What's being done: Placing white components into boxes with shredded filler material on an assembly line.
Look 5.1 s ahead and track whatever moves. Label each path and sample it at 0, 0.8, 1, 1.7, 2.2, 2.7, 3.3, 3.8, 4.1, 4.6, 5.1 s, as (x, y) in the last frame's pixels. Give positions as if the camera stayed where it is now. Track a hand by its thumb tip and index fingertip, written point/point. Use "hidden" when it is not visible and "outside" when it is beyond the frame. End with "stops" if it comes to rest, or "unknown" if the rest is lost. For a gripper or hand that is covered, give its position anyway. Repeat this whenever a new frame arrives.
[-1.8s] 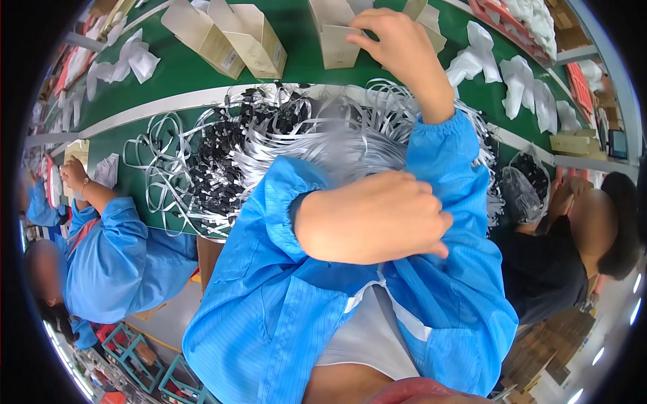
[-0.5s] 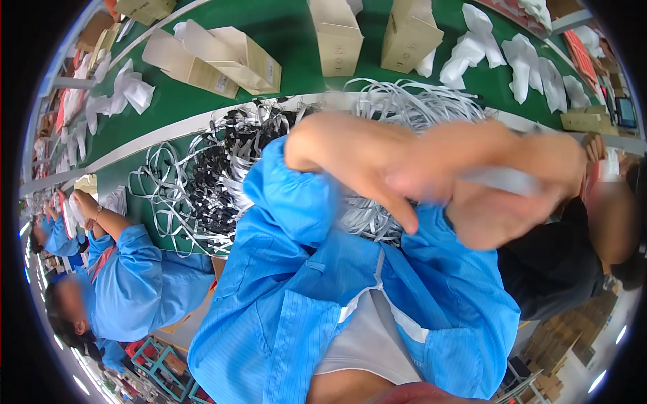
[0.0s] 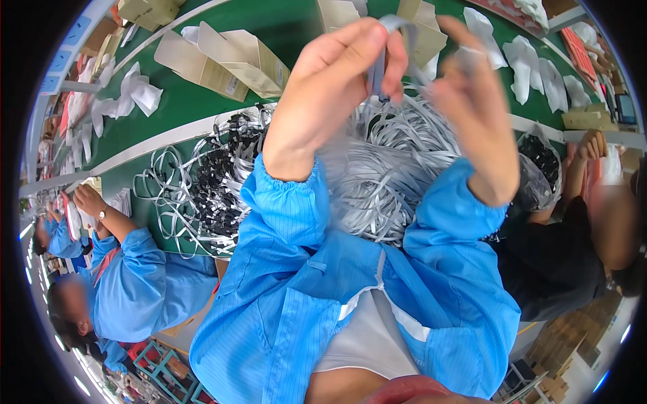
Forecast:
open beige carton: (253, 64) (253, 64) (253, 64) (253, 64) (253, 64) (305, 55) (333, 54) (358, 34) (361, 47) (403, 33) (403, 33)
grey ribbon lanyard: (386, 56) (461, 60) (440, 51) (508, 84) (418, 55) (311, 48) (344, 71) hidden hidden hidden hidden
grey ribbon lanyard: hidden hidden hidden hidden hidden hidden hidden hidden hidden (377, 76) (273, 65)
left hand: (381, 26)/(406, 56) (381, 75)/(343, 36) (404, 46)/outside (409, 57)/outside (268, 8)/outside (310, 61)/(304, 45) (323, 47)/(310, 34) (342, 13)/(324, 12) (360, 95)/(344, 87) (371, 76)/(367, 73) (169, 66)/(153, 53)
right hand: (445, 83)/(461, 31) (473, 23)/(440, 49) (444, 16)/(424, 46) (478, 37)/(474, 57) (456, 27)/(444, 53) (310, 58)/(312, 45) (340, 59)/(338, 38) (351, 59)/(352, 34) (365, 43)/(371, 28) (391, 24)/(399, 11) (387, 91)/(387, 97)

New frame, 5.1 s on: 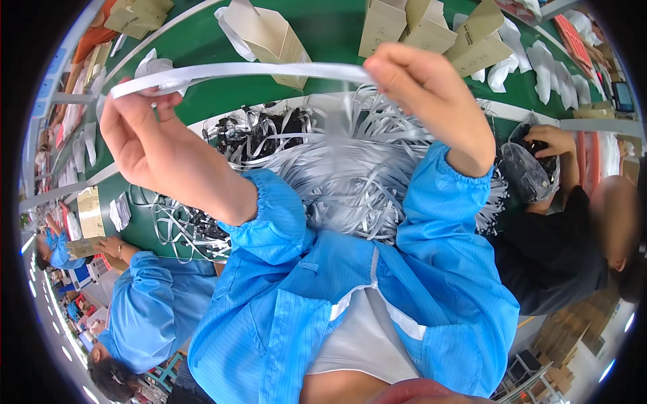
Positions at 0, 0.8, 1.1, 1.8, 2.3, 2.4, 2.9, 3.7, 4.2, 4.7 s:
open beige carton: (271, 42) (271, 42) (271, 42) (271, 42) (271, 42) (271, 42) (271, 42) (347, 28) (360, 28) (376, 30)
open beige carton: (382, 27) (382, 27) (382, 27) (382, 27) (382, 27) (382, 27) (382, 27) (420, 41) (450, 67) (450, 67)
grey ribbon lanyard: (243, 70) outside outside (408, 90) (462, 100) (500, 104) (453, 61) (500, 63) (531, 67) (390, 17)
left hand: (146, 82)/(131, 71) (445, 162)/(470, 120) (437, 143)/(441, 138) (385, 59)/(390, 64) (471, 92)/(465, 118) (467, 95)/(458, 122) (370, 28)/outside (383, 41)/(335, 13) (394, 49)/(352, 26) (406, 56)/(356, 22)
right hand: (362, 83)/(365, 90) (587, 111)/(558, 77) (572, 68)/(548, 58) (454, 63)/(459, 88) (514, 44)/(497, 52) (517, 47)/(507, 74) (444, 30)/(458, 44) (450, 45)/(455, 39) (517, 22)/(518, 34) outside

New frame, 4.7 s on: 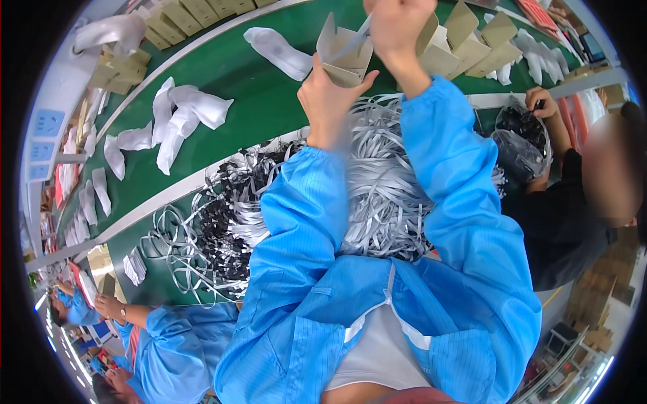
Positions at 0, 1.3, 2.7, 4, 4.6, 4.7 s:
open beige carton: (344, 56) (368, 48) (473, 100) stops
grey ribbon lanyard: (354, 40) (376, 33) (357, 47) hidden hidden hidden
left hand: (376, 75)/(325, 52) (375, 94)/(342, 52) (333, 129)/(329, 108) (365, 103)/(367, 82) (360, 103)/(361, 83) (395, 103)/(400, 89)
right hand: outside/(369, 2) (383, 5)/(382, 16) (310, 102)/(323, 103) (324, 80)/(325, 78) (317, 86)/(324, 83) (313, 109)/(324, 98)

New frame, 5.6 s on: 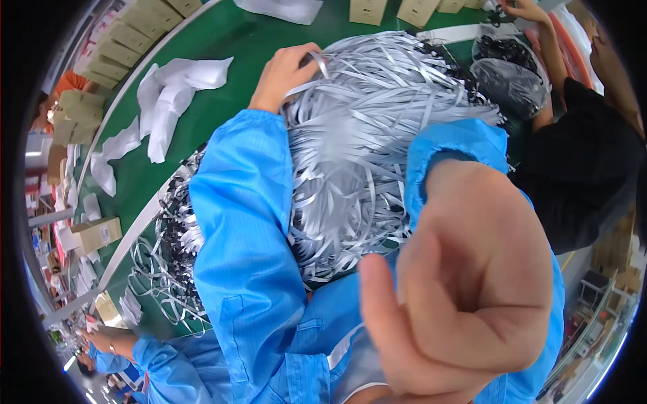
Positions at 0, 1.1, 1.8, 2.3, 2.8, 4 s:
left hand: (322, 62)/(318, 56) (340, 71)/(339, 58) (343, 72)/(343, 58) (340, 72)/(339, 56) (339, 71)/(343, 57) (340, 65)/(344, 56)
right hand: (238, 239)/(236, 222) (238, 126)/(234, 121) (238, 117)/(247, 114) (237, 116)/(245, 112) unknown

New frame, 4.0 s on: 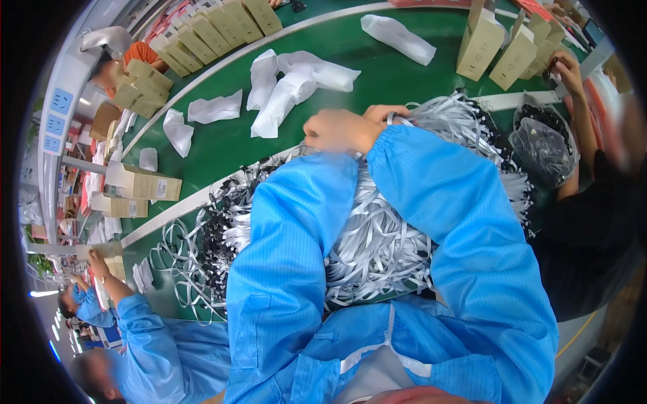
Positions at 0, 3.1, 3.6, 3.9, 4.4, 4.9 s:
grey ribbon lanyard: hidden hidden (392, 101) (410, 85) (443, 118) (365, 111)
left hand: (406, 120)/(410, 113) (392, 138)/(384, 140) (346, 168)/(343, 158) (364, 146)/(365, 134) (335, 149)/(333, 85) (355, 126)/(365, 115)
right hand: (308, 138)/(314, 138) (570, 92)/(568, 96) outside/(416, 4) outside (487, 27)/(486, 45) (376, 123)/(387, 127)

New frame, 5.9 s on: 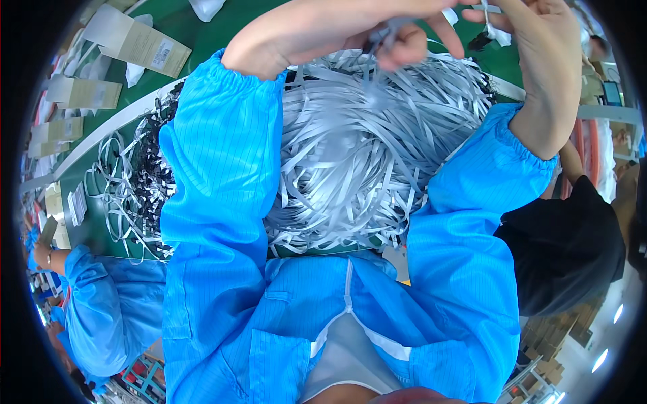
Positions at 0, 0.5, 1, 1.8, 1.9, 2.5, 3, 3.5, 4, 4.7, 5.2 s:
open beige carton: (148, 46) (148, 46) (148, 46) (148, 46) (148, 46) (148, 46) (148, 46) (148, 46) outside (317, 8) (312, 11)
grey ribbon lanyard: (394, 30) (395, 25) (323, 61) outside outside (300, 6) outside outside outside outside outside
left hand: outside/(455, 56) outside/(445, 25) (444, 5)/(420, 54) outside outside unknown
right hand: outside outside/(459, 2) outside outside outside outside outside outside outside outside outside

